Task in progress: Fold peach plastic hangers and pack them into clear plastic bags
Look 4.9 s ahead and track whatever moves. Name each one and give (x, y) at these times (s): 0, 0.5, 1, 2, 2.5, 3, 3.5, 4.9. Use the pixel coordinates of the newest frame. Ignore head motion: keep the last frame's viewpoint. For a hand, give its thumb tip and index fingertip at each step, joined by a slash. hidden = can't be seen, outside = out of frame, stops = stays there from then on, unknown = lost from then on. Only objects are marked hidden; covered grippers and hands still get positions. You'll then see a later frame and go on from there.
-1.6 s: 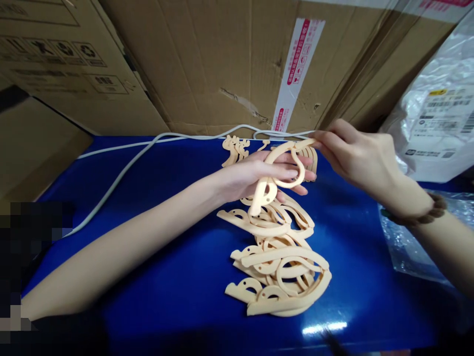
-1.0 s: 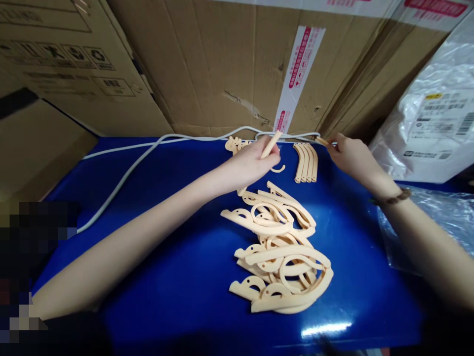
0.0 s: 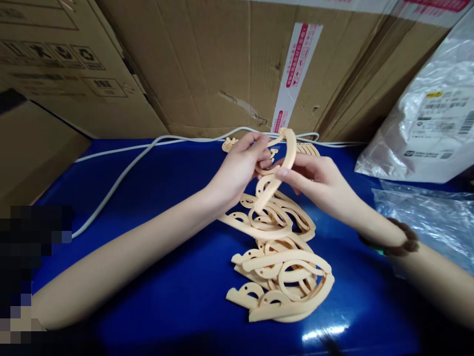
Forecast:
peach folding hanger: (280, 170) (304, 140) (300, 140) (326, 119) (296, 147) (328, 156) (338, 143) (325, 163)
left hand: (267, 134)/(266, 142) (284, 134)/(283, 156) (288, 143)/(276, 168) (299, 134)/(296, 155) (290, 138)/(293, 160) (290, 143)/(281, 145) unknown
right hand: (279, 163)/(273, 174) (315, 139)/(309, 134) (307, 145)/(303, 149) (366, 110)/(402, 95) (302, 148)/(305, 148) (315, 132)/(317, 156) (333, 146)/(330, 143) (319, 165)/(318, 147)

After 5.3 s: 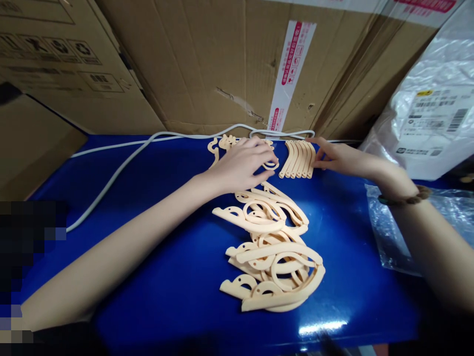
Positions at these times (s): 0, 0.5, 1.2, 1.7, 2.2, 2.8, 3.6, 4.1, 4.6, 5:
peach folding hanger: (261, 215) (261, 215) (261, 215) (248, 211) (252, 209) (301, 171) (323, 140) (316, 167) (360, 163) (356, 164)
left hand: (274, 170)/(275, 166) (283, 188)/(283, 177) (283, 166)/(286, 155) (261, 166)/(260, 161) (233, 204)/(238, 185) (267, 128)/(266, 125) (273, 89)/(282, 122) (290, 124)/(274, 151) (239, 124)/(230, 140) (235, 131)/(224, 132)
right hand: (310, 164)/(301, 142) (300, 162)/(298, 144) (288, 182)/(295, 178) (257, 232)/(260, 214) (259, 203)/(256, 190) (297, 140)/(310, 131) (328, 112)/(335, 99) (313, 142)/(301, 132) (318, 118)/(310, 121) (346, 99)/(339, 101)

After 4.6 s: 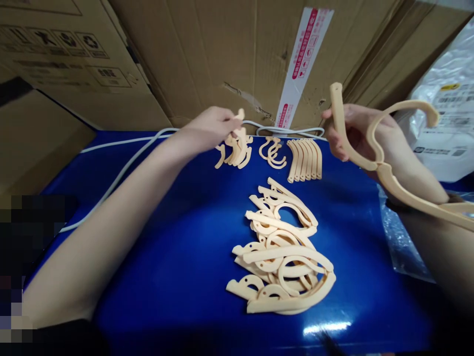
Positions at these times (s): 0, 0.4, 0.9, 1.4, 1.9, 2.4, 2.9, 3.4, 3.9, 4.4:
peach folding hanger: (379, 163) (373, 164) (298, 100) (280, 133) (283, 137) (302, 142) (302, 137) (310, 131) (311, 119) (353, 158)
left hand: (247, 121)/(238, 137) (242, 128)/(231, 129) (288, 131)/(295, 128) (298, 154)/(309, 153) (289, 168)/(296, 161) (293, 158)/(299, 155) (295, 157)/(302, 151) (321, 110)/(315, 123) (283, 107)/(270, 137) (277, 137)/(273, 146)
right hand: (334, 115)/(324, 118) (365, 94)/(358, 96) (342, 115)/(353, 93) (315, 140)/(313, 130) (315, 133)/(312, 147) (325, 144)/(332, 150) (324, 158)/(320, 154) (301, 161)/(293, 156) (325, 123)/(321, 124) (332, 117)/(323, 139)

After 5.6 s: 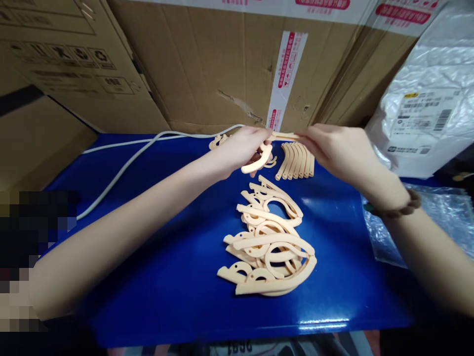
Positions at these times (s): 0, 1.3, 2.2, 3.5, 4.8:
peach folding hanger: (285, 137) (326, 155) (316, 161) hidden hidden
peach folding hanger: (276, 261) (276, 261) (276, 261) (306, 185) (308, 136)
left hand: (270, 129)/(268, 145) (270, 158)/(270, 150) (278, 177)/(283, 174) (280, 142)/(279, 157) (274, 124)/(280, 159)
right hand: (301, 139)/(299, 141) (327, 169)/(325, 168) (325, 178)/(322, 178) (315, 163)/(324, 150) (387, 68)/(389, 62)

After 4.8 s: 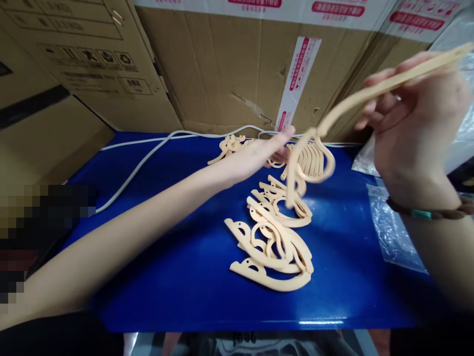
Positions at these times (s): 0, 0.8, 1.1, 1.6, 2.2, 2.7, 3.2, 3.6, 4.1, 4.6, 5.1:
peach folding hanger: (322, 138) (288, 147) (292, 154) (280, 138) (285, 151) (300, 119) (331, 143) (317, 110) (292, 131) (318, 133) (304, 163)
left hand: (290, 126)/(293, 160) (280, 174)/(296, 163) (277, 170)/(298, 160) (295, 144)/(292, 145) (289, 127)/(274, 151) (278, 120)/(270, 146) (276, 140)/(269, 146) (294, 117)/(295, 139) (289, 135)/(292, 146) (243, 136)/(246, 135) (229, 255)/(244, 242)
right hand: (403, 76)/(405, 71) (304, 147)/(303, 151) (301, 143)/(299, 145) (293, 145)/(295, 147) (276, 149)/(285, 162) (309, 125)/(300, 118) (330, 109)/(324, 110) (334, 112)/(343, 105) (297, 137)/(295, 148) (317, 136)/(314, 136) (307, 168)/(299, 169)

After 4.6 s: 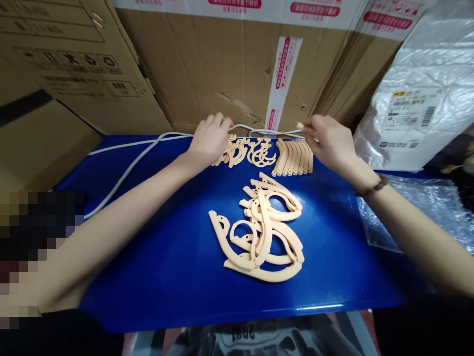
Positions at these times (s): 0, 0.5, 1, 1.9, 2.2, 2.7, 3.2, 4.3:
peach folding hanger: (305, 129) (293, 158) hidden hidden hidden hidden hidden hidden
peach folding hanger: (244, 234) (249, 233) (264, 205) (303, 134) (311, 137) (340, 172) (349, 151) (269, 117)
left hand: (232, 134)/(236, 133) (223, 251)/(237, 237) (250, 225)/(256, 216) (270, 99)/(281, 116) (284, 105)/(284, 135) (269, 134)/(266, 141) (239, 141)/(233, 138) (274, 145)/(289, 134)
right hand: (304, 131)/(302, 131) (296, 163)/(289, 164) (273, 182)/(269, 185) (306, 102)/(306, 116) (312, 106)/(310, 105) (296, 137)/(303, 154) (331, 107)/(324, 104) (290, 132)/(283, 115)

